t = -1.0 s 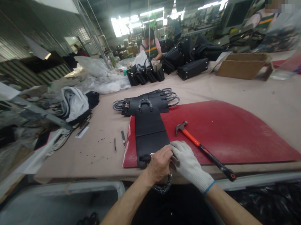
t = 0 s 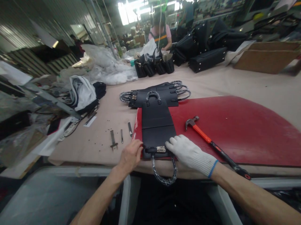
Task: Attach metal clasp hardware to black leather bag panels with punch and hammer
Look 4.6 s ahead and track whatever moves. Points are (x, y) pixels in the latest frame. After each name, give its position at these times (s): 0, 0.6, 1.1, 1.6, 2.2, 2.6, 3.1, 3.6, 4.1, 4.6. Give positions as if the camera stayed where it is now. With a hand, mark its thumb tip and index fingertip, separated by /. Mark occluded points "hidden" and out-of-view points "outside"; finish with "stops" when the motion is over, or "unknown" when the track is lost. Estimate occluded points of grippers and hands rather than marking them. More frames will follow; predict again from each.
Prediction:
flat metal chisel punch: (130, 129) (130, 129) (130, 129) (130, 129) (130, 129) (129, 128) (136, 135) (152, 142) (153, 143) (154, 144)
left hand: (138, 146)/(141, 144) (148, 154)/(151, 157) (145, 156)/(153, 154) (150, 154)/(157, 150) (131, 129)/(129, 133) (131, 132)/(129, 132) (138, 135)/(137, 134) (156, 143)/(156, 140) (156, 146)/(156, 143) (157, 146)/(159, 144)
right hand: (173, 148)/(171, 148) (173, 152)/(172, 154) (174, 153)/(168, 150) (171, 151)/(168, 140) stops

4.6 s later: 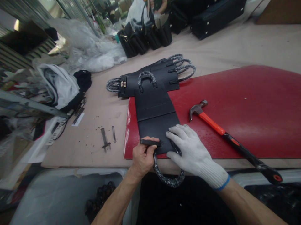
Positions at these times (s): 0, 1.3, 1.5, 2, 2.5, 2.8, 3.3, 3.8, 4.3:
claw hammer with orange and black handle: (226, 135) (226, 135) (226, 135) (226, 135) (226, 135) (226, 135) (226, 135) (226, 135) (228, 141)
flat metal chisel punch: (150, 142) (144, 139) (146, 138) (147, 140) (148, 140) (148, 140) (150, 140) (151, 140) (156, 139)
left hand: (154, 145)/(157, 141) (150, 138)/(146, 137) (153, 136)/(150, 136) (153, 141)/(152, 139) (153, 142)/(153, 139) (153, 142)/(153, 139) (155, 142)/(156, 141) (154, 142)/(157, 141) (158, 144)/(160, 141)
right hand: (171, 150)/(166, 134) (172, 151)/(168, 135) (171, 150)/(167, 135) (171, 150)/(167, 135) (171, 150)/(167, 135) (171, 150)/(167, 135) (171, 150)/(167, 135) (213, 136)/(215, 126) (216, 136)/(214, 131)

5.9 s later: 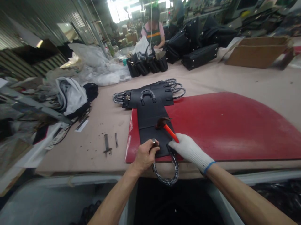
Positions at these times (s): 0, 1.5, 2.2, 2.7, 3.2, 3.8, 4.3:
claw hammer with orange and black handle: (181, 144) (182, 145) (200, 137) (188, 141) (181, 143) (182, 145) (182, 145)
flat metal chisel punch: (155, 143) (155, 143) (159, 143) (159, 141) (161, 144) (125, 135) (128, 135)
left hand: (157, 147)/(159, 145) (158, 145)/(160, 144) (160, 146)/(163, 144) (160, 146)/(163, 144) (162, 148)/(165, 147) (122, 137)/(122, 138) (118, 137)/(116, 141)
right hand: (170, 142)/(173, 144) (171, 143)/(175, 145) (188, 134)/(192, 144) unknown

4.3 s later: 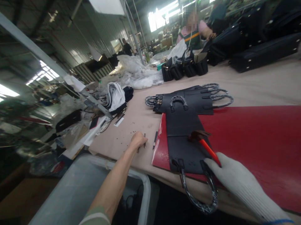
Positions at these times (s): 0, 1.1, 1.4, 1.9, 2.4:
claw hammer with orange and black handle: (223, 169) (221, 168) (222, 168) (222, 169) (260, 166)
thin round metal hole punch: (144, 140) (181, 153) (183, 154) (187, 157) (189, 156)
left hand: (146, 139)/(144, 142) (186, 152)/(181, 151) (186, 153)/(182, 152) (188, 158)/(190, 159) (191, 158)/(193, 161)
right hand: (207, 157)/(213, 165) (208, 160)/(213, 165) (208, 160)/(213, 165) (209, 160)/(214, 165) (239, 155)/(251, 172)

